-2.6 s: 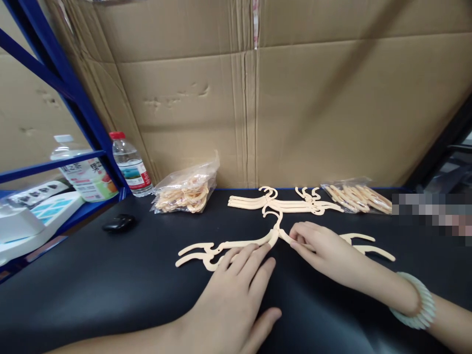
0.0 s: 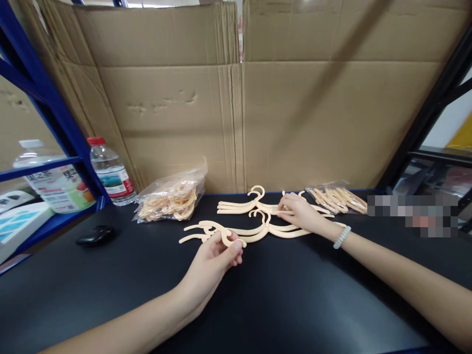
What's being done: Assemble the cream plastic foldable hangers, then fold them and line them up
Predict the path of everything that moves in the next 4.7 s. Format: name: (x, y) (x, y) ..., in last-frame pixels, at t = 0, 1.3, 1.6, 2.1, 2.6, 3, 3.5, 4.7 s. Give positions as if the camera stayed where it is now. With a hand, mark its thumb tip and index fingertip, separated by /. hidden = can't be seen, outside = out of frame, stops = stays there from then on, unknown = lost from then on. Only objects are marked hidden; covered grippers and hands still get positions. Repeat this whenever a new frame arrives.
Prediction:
cream foldable hanger: (257, 206) (281, 208) (279, 208) (268, 203) (266, 204) (262, 224) (266, 226) (266, 233)
cream hanger end piece: (223, 235) (202, 212) (204, 213) (193, 222) (200, 232) (200, 243) stops
left hand: (245, 241)/(238, 246) (216, 225)/(212, 228) (219, 227)/(214, 229) (219, 231)/(207, 232) (237, 249)/(233, 254) (250, 288)/(261, 270) (250, 277)/(256, 263) (244, 278)/(255, 275)
right hand: (279, 212)/(281, 213) (303, 212)/(295, 211) (302, 213)/(293, 212) (297, 218)/(290, 216) (293, 220)/(287, 221) (290, 234)/(284, 236) (296, 231)/(290, 233) (294, 194)/(299, 191)

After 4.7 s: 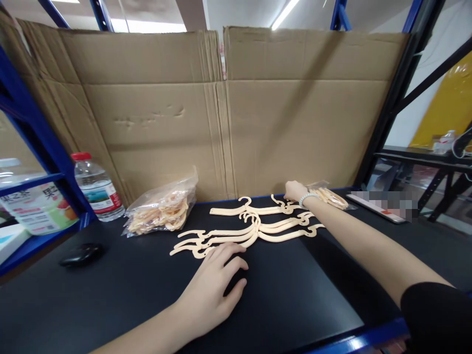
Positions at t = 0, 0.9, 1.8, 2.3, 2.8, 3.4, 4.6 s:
cream foldable hanger: (246, 208) (246, 208) (256, 191) (267, 204) (268, 209) (261, 208) (258, 234)
cream hanger end piece: (288, 198) (233, 236) (192, 228) (194, 214) (198, 215) (192, 221) (193, 262)
left hand: (238, 279)/(248, 275) (244, 253)/(244, 250) (219, 230)/(213, 232) (210, 220)/(207, 225) (216, 225)/(210, 231) (211, 234)/(203, 234) (249, 299)/(258, 283)
right hand: (282, 196)/(286, 194) (232, 238)/(237, 240) (275, 204)/(273, 201) (283, 211)/(277, 211) (283, 212)/(276, 212) (280, 220)/(273, 219) (281, 241)/(281, 243)

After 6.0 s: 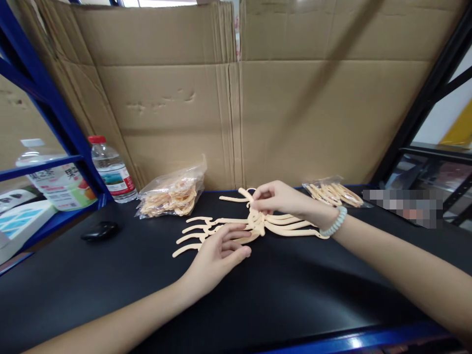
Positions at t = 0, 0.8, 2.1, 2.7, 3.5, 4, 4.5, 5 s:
cream foldable hanger: (264, 220) (264, 220) (264, 220) (264, 220) (264, 220) (264, 220) (264, 220) (261, 209)
cream foldable hanger: (264, 225) (264, 225) (264, 225) (264, 225) (264, 225) (264, 225) (264, 225) (260, 213)
cream foldable hanger: (251, 200) (259, 186) (279, 201) (276, 203) (270, 188) (263, 206) (264, 233) (260, 219)
cream foldable hanger: (264, 217) (264, 217) (264, 217) (264, 217) (264, 217) (264, 217) (264, 217) (261, 205)
cream foldable hanger: (263, 214) (263, 214) (263, 214) (263, 214) (263, 214) (263, 214) (263, 214) (261, 203)
cream hanger end piece: (199, 237) (199, 237) (199, 237) (199, 237) (199, 237) (199, 237) (199, 237) (203, 220)
cream hanger end piece: (193, 248) (193, 248) (193, 248) (193, 248) (193, 248) (193, 248) (195, 240) (196, 232)
cream hanger end piece: (253, 210) (218, 232) (205, 215) (203, 215) (193, 215) (199, 251) (187, 266) (187, 247)
left hand: (252, 248)/(250, 231) (242, 237)/(237, 235) (222, 224)/(219, 224) (222, 227)/(218, 223) (212, 216)/(213, 214) (261, 305)/(292, 312) (252, 279)/(255, 241) (247, 237)/(246, 217)
right hand: (252, 206)/(253, 209) (275, 197)/(278, 198) (297, 202)/(293, 203) (297, 204)/(293, 206) (293, 205)/(288, 206) (291, 220)/(287, 224) (290, 241)/(287, 234) (268, 223)/(276, 204)

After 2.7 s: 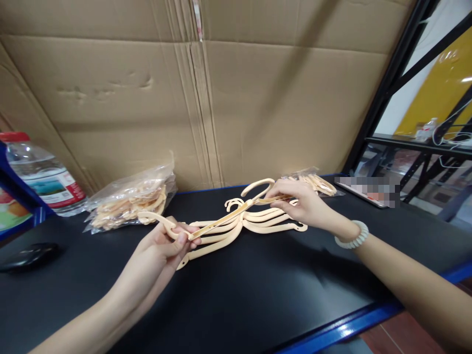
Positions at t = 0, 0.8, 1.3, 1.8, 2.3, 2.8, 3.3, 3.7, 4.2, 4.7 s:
cream foldable hanger: (243, 218) (243, 218) (243, 218) (243, 218) (237, 210) (234, 201) stops
cream foldable hanger: (243, 222) (243, 222) (243, 222) (243, 222) (237, 214) (234, 204) stops
cream foldable hanger: (249, 204) (242, 188) (237, 206) (240, 236) (237, 220) (234, 209) (232, 214) (232, 214) (232, 214) (237, 215)
cream foldable hanger: (243, 214) (243, 214) (243, 214) (243, 214) (237, 206) (234, 198) stops
cream foldable hanger: (243, 211) (243, 211) (243, 211) (243, 211) (237, 203) (234, 195) stops
cream hanger end piece: (153, 258) (153, 258) (153, 258) (153, 258) (166, 231) (169, 220) (177, 215) stops
cream hanger end piece: (158, 264) (158, 264) (158, 264) (160, 254) (162, 245) (165, 230) (169, 227) stops
cream hanger end piece: (167, 225) (154, 226) (158, 272) (146, 291) (150, 264) (159, 243) (165, 243) (165, 243) (165, 243) (170, 240)
left hand: (190, 236)/(184, 233) (178, 224)/(177, 223) (231, 327)/(265, 330) (227, 291)/(230, 246) (222, 242)/(223, 220) (220, 224)/(219, 207) (207, 267)/(221, 264) (191, 266)/(209, 278) (204, 270)/(226, 265) (207, 274)/(224, 259)
right hand: (272, 202)/(268, 204) (268, 203)/(264, 205) (267, 219)/(264, 223) (268, 240)/(265, 233) (245, 224)/(254, 201) (241, 210)/(249, 194) (270, 219)/(264, 222) (280, 218)/(277, 220) (279, 218)/(269, 209) (273, 217)/(276, 221)

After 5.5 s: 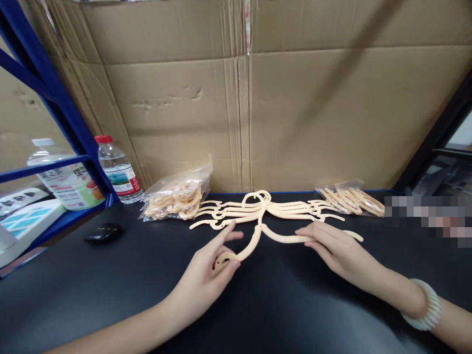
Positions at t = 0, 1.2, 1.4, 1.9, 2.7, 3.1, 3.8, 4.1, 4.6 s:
cream foldable hanger: (260, 227) (260, 211) (270, 237) (271, 270) (269, 266) (268, 267) (270, 268) stops
cream hanger end piece: (223, 261) (219, 238) (222, 224) (251, 245) (253, 247) (250, 246) (260, 251) stops
left hand: (237, 258)/(239, 227) (234, 237)/(224, 225) (231, 232)/(222, 219) (253, 251)/(249, 243) (256, 253)/(254, 241) (253, 249)/(252, 243) (259, 266)/(260, 241) (243, 259)/(250, 235) (235, 249)/(240, 227)
right hand: (311, 240)/(298, 235) (319, 224)/(315, 211) (323, 217)/(322, 210) (295, 281)/(273, 263) (297, 311)/(270, 262) (293, 300)/(267, 265) (291, 281)/(272, 240) (306, 237)/(292, 225) (311, 225)/(307, 225)

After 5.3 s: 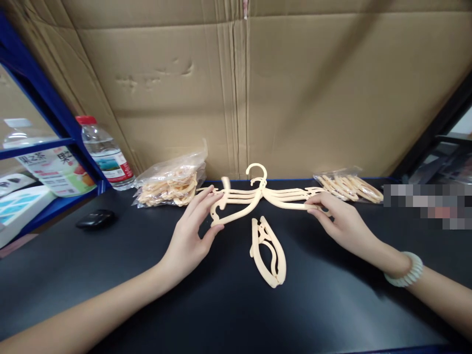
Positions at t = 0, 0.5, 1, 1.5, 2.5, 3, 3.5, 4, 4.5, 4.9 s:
cream foldable hanger: (261, 193) (265, 197) (264, 192) (270, 239) (264, 250) (261, 250) (262, 251) (295, 240) (298, 242) (298, 242)
cream hanger end piece: (221, 202) (221, 211) (224, 212) (225, 217) (255, 229) (248, 228) (254, 228) (282, 230) (286, 231) (286, 231)
left hand: (221, 221)/(223, 195) (224, 219)/(224, 204) (226, 219)/(223, 204) (228, 217)/(224, 205) (250, 244)/(247, 230) (248, 239)/(246, 231) (251, 247)/(253, 226) (258, 304)/(275, 258) (247, 272)/(266, 239) (243, 262)/(259, 234)
right hand: (310, 209)/(307, 209) (315, 207)/(309, 204) (325, 204)/(311, 193) (310, 211)/(303, 198) (294, 289)/(267, 240) (294, 276)/(267, 241) (297, 283)/(267, 245) (298, 235)/(286, 226) (317, 201)/(308, 189) (309, 207)/(310, 208)

